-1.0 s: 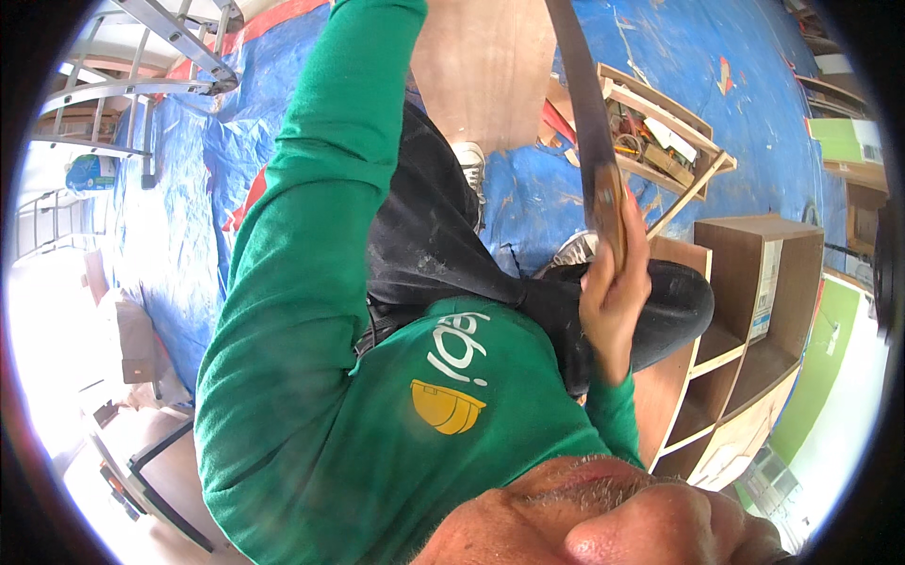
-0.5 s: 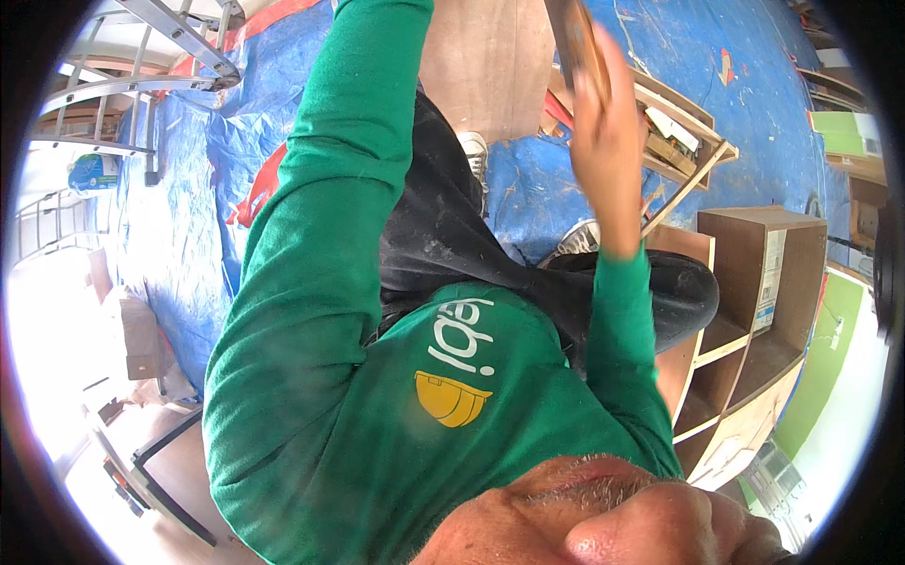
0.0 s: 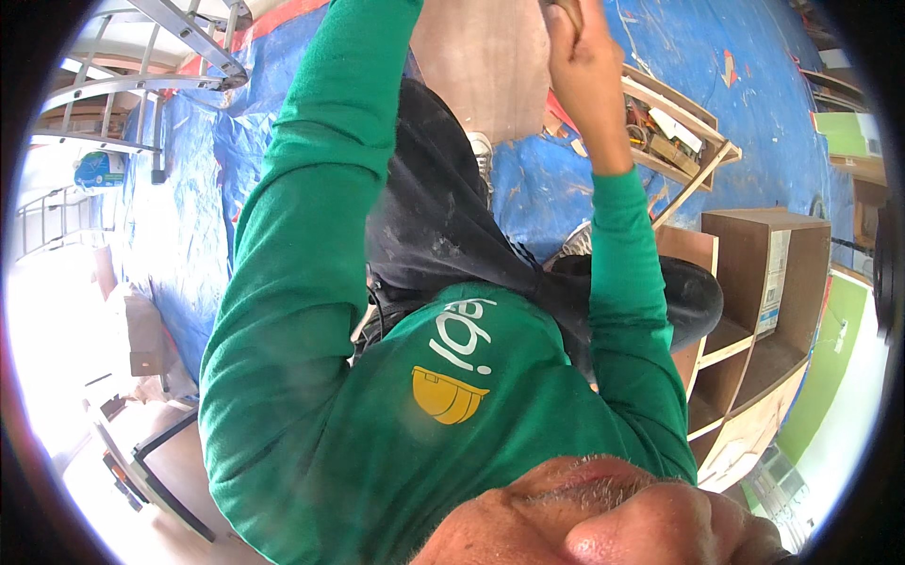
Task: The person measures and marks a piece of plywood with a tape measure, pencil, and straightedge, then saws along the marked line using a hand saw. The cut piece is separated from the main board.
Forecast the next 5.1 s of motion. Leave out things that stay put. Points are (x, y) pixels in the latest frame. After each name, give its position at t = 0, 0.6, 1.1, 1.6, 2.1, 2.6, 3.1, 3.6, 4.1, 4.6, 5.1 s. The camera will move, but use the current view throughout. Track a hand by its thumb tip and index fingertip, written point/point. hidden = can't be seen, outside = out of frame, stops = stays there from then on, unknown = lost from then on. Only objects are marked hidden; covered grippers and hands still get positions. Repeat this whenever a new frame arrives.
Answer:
hand saw with wooden handle: (564, 13) (561, 18) (564, 19) (583, 71) (592, 109) (575, 66) (574, 20) (554, 12) (570, 34) (587, 93) (584, 106)
right hand: (566, 20)/outside (569, 23)/outside outside (598, 121)/(616, 75) (607, 194)/(630, 146) (588, 126)/(604, 82) (568, 15)/outside outside (580, 52)/(596, 10) (609, 178)/(623, 132) (601, 200)/(621, 155)

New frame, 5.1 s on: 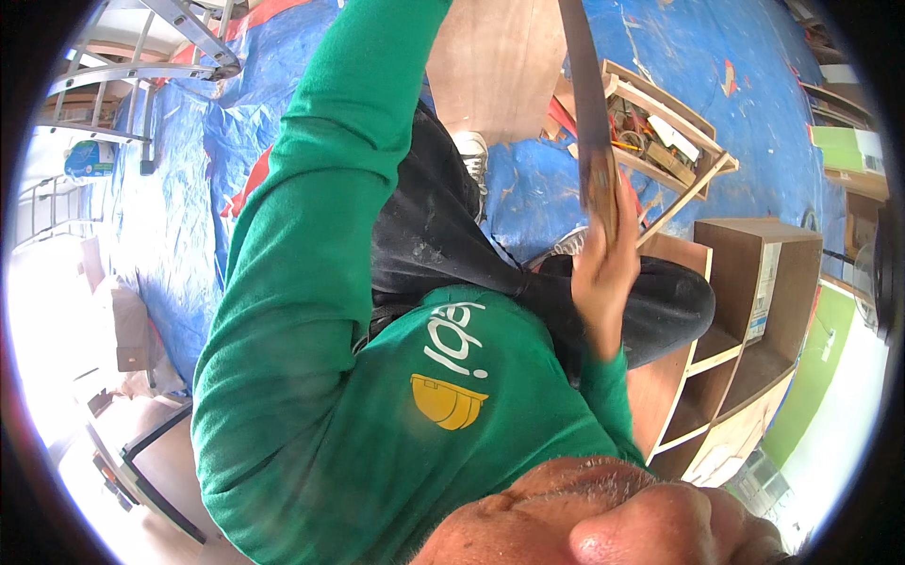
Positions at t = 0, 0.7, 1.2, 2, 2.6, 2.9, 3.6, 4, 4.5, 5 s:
hand saw with wooden handle: (591, 116) (596, 109) (594, 126) (578, 33) (576, 39) (581, 64) (592, 121) (576, 19) (558, 13) (589, 22)
right hand: (603, 213)/(626, 169) (605, 170)/(631, 124) (605, 212)/(629, 170) (580, 56)/(598, 13) (579, 58)/(597, 19) (586, 111)/(609, 71) (600, 232)/(623, 189) (577, 39)/(593, 5) (559, 34)/(578, 0) (591, 52)/(609, 9)

